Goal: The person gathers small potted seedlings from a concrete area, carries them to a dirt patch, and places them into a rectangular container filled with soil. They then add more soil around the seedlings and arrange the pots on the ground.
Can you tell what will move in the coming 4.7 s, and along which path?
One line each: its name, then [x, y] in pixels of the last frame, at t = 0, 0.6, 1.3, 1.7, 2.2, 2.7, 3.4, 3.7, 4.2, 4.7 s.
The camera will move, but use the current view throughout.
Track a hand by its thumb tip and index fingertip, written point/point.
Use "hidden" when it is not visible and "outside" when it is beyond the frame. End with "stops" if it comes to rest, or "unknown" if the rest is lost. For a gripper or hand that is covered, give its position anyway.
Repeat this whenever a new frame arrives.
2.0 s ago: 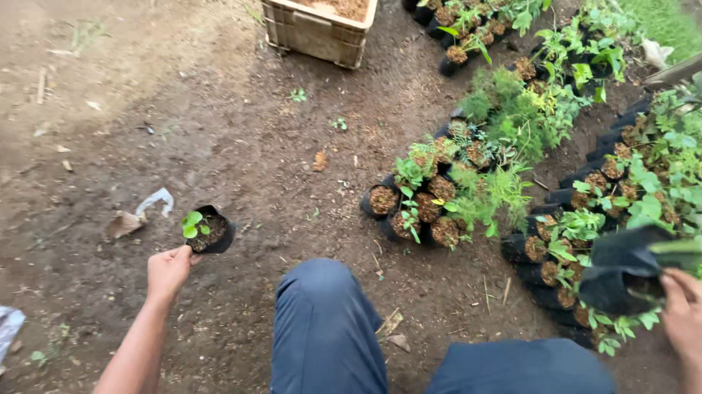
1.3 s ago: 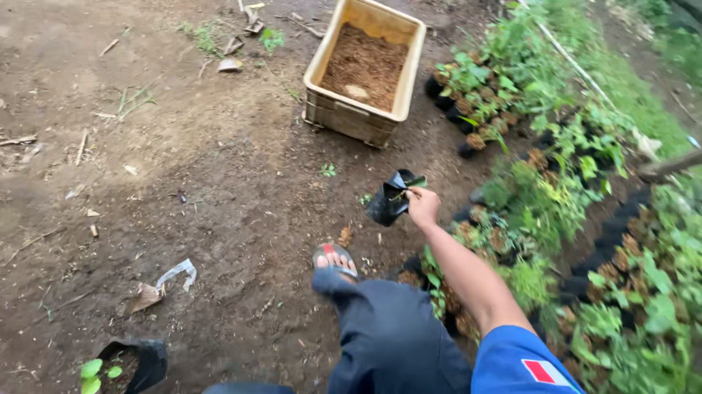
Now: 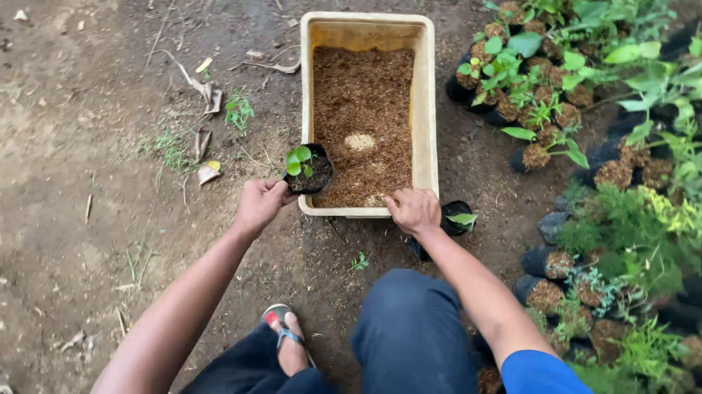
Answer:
cream rectangular tub of potting mix: [369, 115] [349, 118] [343, 111] stops
black polybag with round-leaved seedling: [308, 170] [288, 89] [209, 171] [308, 146] [339, 154] [330, 145] [330, 148] [330, 148] [330, 148] [325, 143]
left hand: [287, 181]/[296, 188] [261, 111]/[261, 128] [175, 195]/[182, 209] [282, 166]/[285, 174] [326, 157]/[327, 168] [327, 151]/[320, 153] [326, 140]/[323, 146] [333, 119]/[332, 118] [278, 130]/[284, 123] [320, 175]/[325, 151]
right hand: [387, 198]/[395, 200] [370, 207]/[386, 206] [311, 103]/[317, 92] [348, 200]/[334, 180] [351, 182]/[360, 182] [352, 208]/[345, 188] [334, 180]/[348, 178] [331, 205]/[331, 177] [341, 177]/[349, 178] [340, 141]/[338, 143]

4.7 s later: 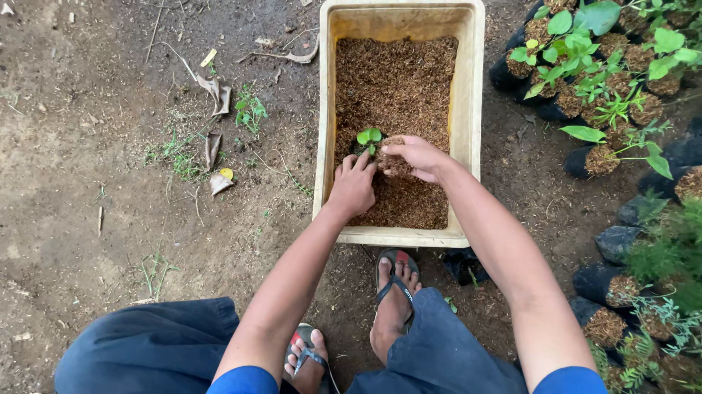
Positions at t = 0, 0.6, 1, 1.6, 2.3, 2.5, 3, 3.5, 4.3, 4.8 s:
black polybag with round-leaved seedling: [370, 151] [370, 152] [372, 154] [373, 163] [373, 164] [375, 164] [371, 160] [371, 154] stops
left hand: [365, 189]/[370, 161] [376, 183]/[367, 174] [370, 184]/[367, 168] [376, 202]/[375, 183] [364, 170]/[349, 159] [357, 166]/[353, 170] [351, 164]/[354, 170] [361, 166]/[344, 154] [360, 160]/[363, 140] [364, 165]/[337, 143]
right hand: [387, 149]/[384, 150] [388, 153]/[399, 166] [386, 204]/[402, 183] [399, 199]/[401, 191] [385, 168]/[395, 168] [388, 167]/[383, 145] [395, 168]/[403, 161] [394, 190]/[391, 175] [369, 134]/[361, 130] [390, 148]/[390, 143]

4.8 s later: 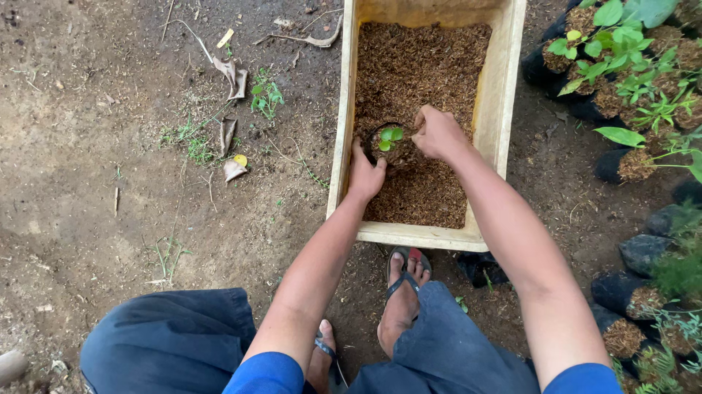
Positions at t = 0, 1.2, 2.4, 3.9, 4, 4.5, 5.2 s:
black polybag with round-leaved seedling: [391, 147] [549, 169] [537, 179] stops
left hand: [382, 158]/[356, 134] [392, 153]/[390, 152] [388, 152]/[387, 166] [347, 151]/[342, 122] [355, 157]/[359, 139] [347, 159]/[353, 134] [361, 178]/[379, 157]
right hand: [411, 143]/[411, 137] [556, 193]/[547, 203] [512, 262]/[505, 269] [410, 161]/[415, 160] [389, 189]/[405, 174] [383, 197]/[390, 194] [406, 162]/[400, 162]

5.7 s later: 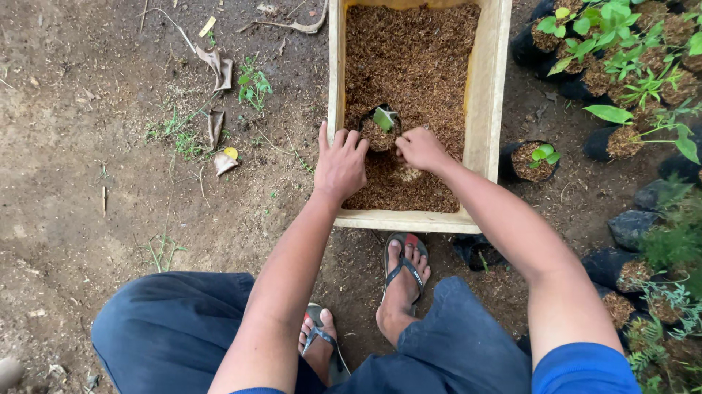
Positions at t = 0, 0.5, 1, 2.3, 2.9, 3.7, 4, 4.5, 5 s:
black polybag with single-leaf cutting: [381, 131] [381, 131] [381, 131] [381, 131] [377, 130] [384, 133] [383, 134] [582, 167] [552, 204]
left hand: [357, 163]/[362, 144] [353, 156]/[361, 143] [352, 155]/[361, 138] [360, 161]/[361, 151] [353, 151]/[358, 155] [352, 154]/[358, 161] [352, 152]/[355, 160] [349, 154]/[351, 162] [346, 154]/[349, 163]
right hand: [397, 140]/[401, 155] [375, 208]/[378, 182] [392, 170]/[399, 171] [400, 86]/[434, 107] [366, 102]/[370, 110] [403, 137]/[410, 155] [407, 134]/[406, 152] [602, 201]/[583, 192] [554, 226]/[535, 227]

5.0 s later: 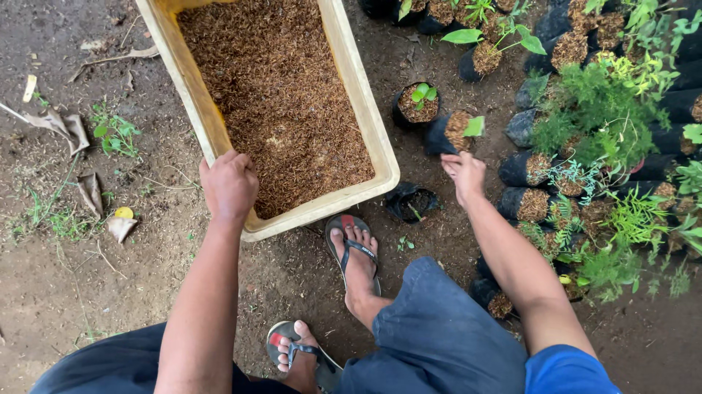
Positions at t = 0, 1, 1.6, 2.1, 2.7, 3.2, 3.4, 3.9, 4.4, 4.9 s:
black polybag with single-leaf cutting: [452, 134] [434, 127] stops
black polybag with bare stem: [410, 204] [437, 210] [267, 119] [263, 123] [263, 123] [263, 123] [266, 124] [262, 122] [262, 122] [269, 121]
right hand: [464, 151]/[450, 159] [468, 187]/[476, 200] [288, 130]/[285, 145] [292, 207]/[277, 181] [287, 126]/[300, 138] [285, 104]/[290, 92] [297, 103]/[311, 114] [327, 187]/[308, 161] [284, 126]/[301, 142] [288, 112]/[306, 112]

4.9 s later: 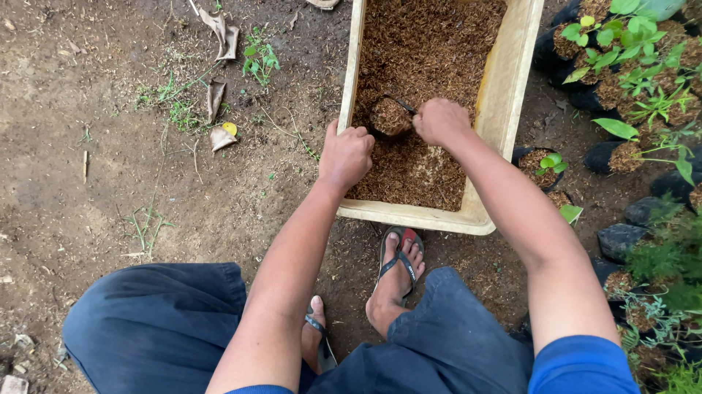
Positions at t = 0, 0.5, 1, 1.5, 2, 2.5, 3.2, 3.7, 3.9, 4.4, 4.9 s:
black polybag with bare stem: [391, 117] [391, 117] [386, 120] [388, 113] [388, 113] [389, 116] [387, 112] [403, 118] [482, 150] [493, 232] [491, 197]
left hand: [361, 147]/[366, 153] [361, 145]/[366, 153] [361, 147]/[365, 153] [360, 144]/[365, 153] [360, 148]/[367, 152] [361, 145]/[368, 151] [361, 149]/[366, 153] [359, 146]/[361, 152] [355, 148]/[357, 152] [351, 140]/[347, 149] [345, 141]/[343, 147]
right hand: [412, 118]/[425, 126] [415, 118]/[418, 105] [413, 111]/[418, 131] [385, 185]/[388, 174] [408, 146]/[413, 140] [415, 134]/[408, 127] [409, 115]/[418, 125] [431, 123]/[426, 141] [516, 170]/[502, 177] [508, 250]/[512, 235] [507, 210]/[513, 199]

